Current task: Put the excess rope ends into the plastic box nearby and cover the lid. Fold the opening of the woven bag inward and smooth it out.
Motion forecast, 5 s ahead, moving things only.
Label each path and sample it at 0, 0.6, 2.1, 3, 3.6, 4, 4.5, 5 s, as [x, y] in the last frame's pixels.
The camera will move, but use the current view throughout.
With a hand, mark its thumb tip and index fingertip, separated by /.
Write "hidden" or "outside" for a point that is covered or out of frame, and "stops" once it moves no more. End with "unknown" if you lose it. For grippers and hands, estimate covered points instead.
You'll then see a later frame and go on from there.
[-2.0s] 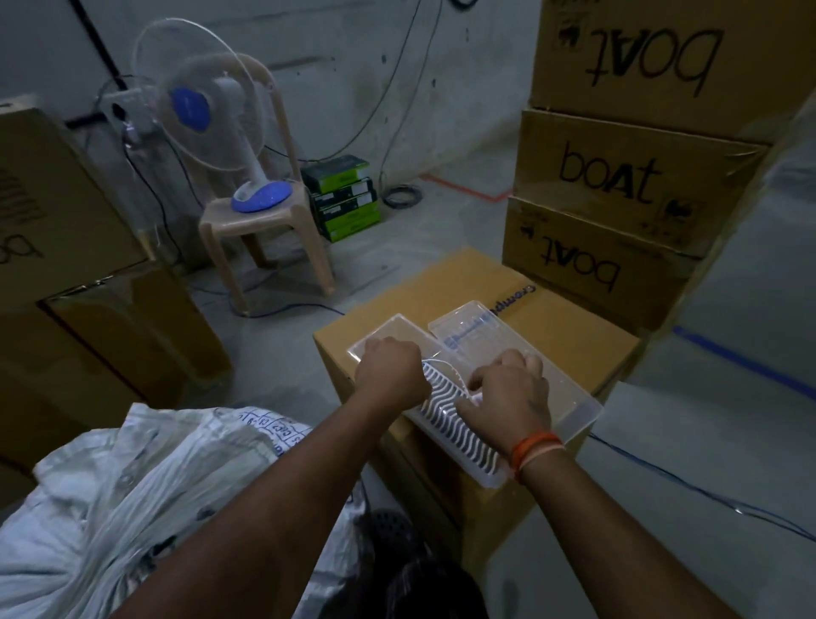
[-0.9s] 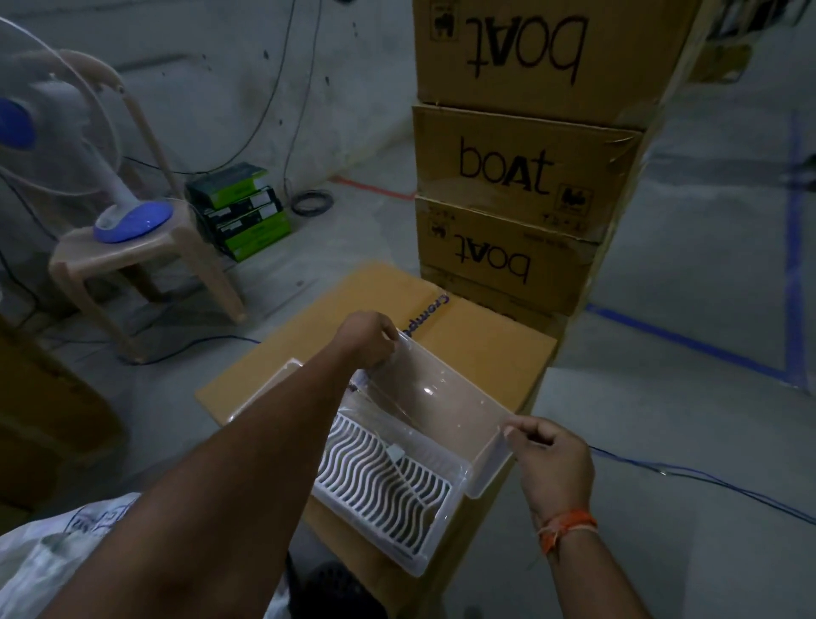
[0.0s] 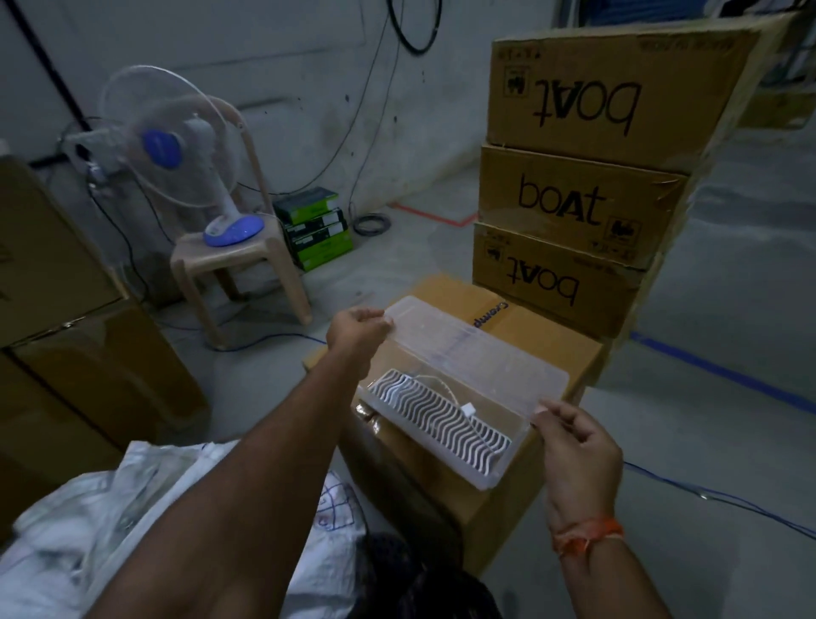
translucent plastic lid: [469, 357] [433, 396] [451, 404] [443, 397] [439, 367] stops
white woven bag: [140, 523] [140, 523] [140, 523] [140, 523] [140, 523] outside [197, 608] [204, 604]
left hand: [394, 325]/[383, 322] [349, 365]/[346, 360] [378, 347]/[380, 342] [358, 365]/[366, 356] [267, 503]/[269, 484] outside outside/[64, 612] [124, 535]/[123, 547]
right hand: [539, 410]/[540, 404] [481, 454]/[486, 434] [515, 434]/[515, 421] [479, 448]/[485, 432] [395, 540]/[393, 514] outside [137, 596]/[137, 556] [147, 510]/[166, 507]

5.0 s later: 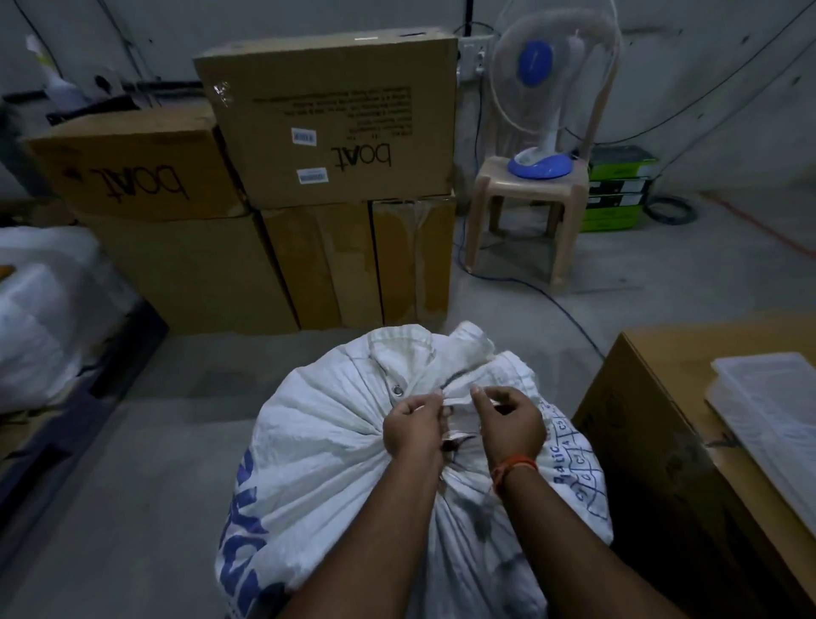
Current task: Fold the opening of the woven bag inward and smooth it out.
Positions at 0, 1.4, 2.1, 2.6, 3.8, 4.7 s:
white woven bag: [414, 466] [407, 512] [408, 513] [409, 504] [413, 520] [408, 510]
left hand: [443, 393]/[440, 402] outside/[387, 606] outside outside/[352, 611] [384, 573]/[372, 539] [348, 568]/[342, 539]
right hand: [473, 387]/[482, 394] outside/[476, 616] outside [542, 585]/[543, 564] [408, 547]/[400, 497] [441, 538]/[438, 508]

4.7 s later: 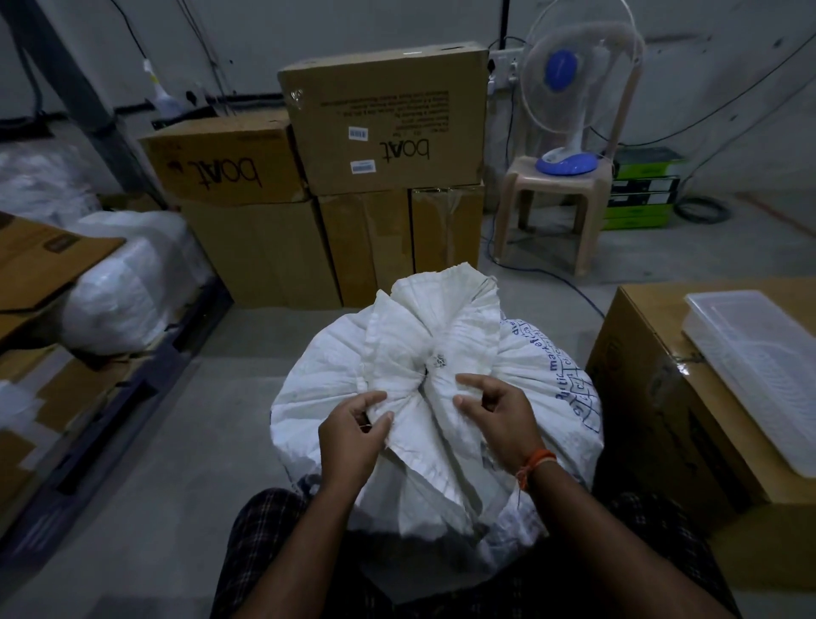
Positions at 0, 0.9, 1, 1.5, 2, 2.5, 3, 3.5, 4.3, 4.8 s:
white woven bag: [433, 402] [433, 416] [433, 420] [431, 427] [431, 425] [433, 426] [432, 428] [432, 434] [444, 393] [442, 394]
left hand: [390, 415]/[386, 396] [345, 452]/[345, 427] [326, 454]/[329, 427] [285, 445]/[282, 417] [410, 508]/[422, 444] [400, 541]/[406, 529] [378, 538]/[396, 509] [361, 566]/[396, 531] [386, 356]/[387, 340] [364, 323]/[373, 305]
right hand: [457, 399]/[456, 380] [542, 426]/[544, 409] [556, 437]/[557, 421] [560, 470]/[557, 460] [501, 500]/[463, 464] [513, 536]/[494, 521] [489, 509]/[470, 493] [464, 567]/[452, 536] [481, 340]/[470, 326] [501, 323]/[493, 308]

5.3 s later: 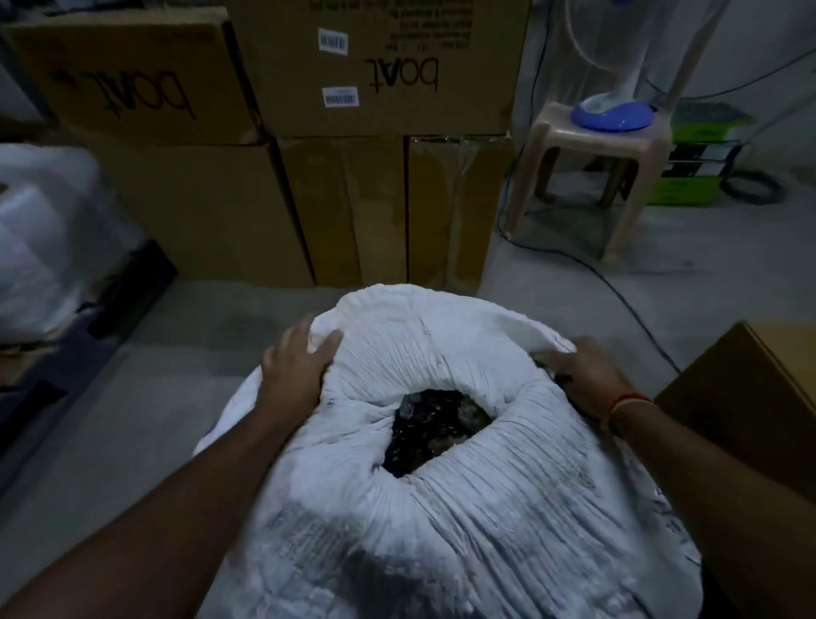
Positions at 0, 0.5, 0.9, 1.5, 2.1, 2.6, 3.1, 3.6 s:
white woven bag: [446, 479] [434, 515] [435, 544] [436, 604] [436, 605] [440, 569] [434, 537] [431, 538]
left hand: [329, 361]/[340, 329] outside/[328, 540] [269, 610]/[344, 568] outside outside [255, 492]/[262, 473] [283, 490]/[292, 462] [262, 511]/[272, 458]
right hand: [553, 379]/[536, 368] [596, 587]/[545, 530] [637, 618]/[591, 592] outside outside [618, 506]/[613, 491] [604, 510]/[595, 477] [632, 499]/[632, 487]

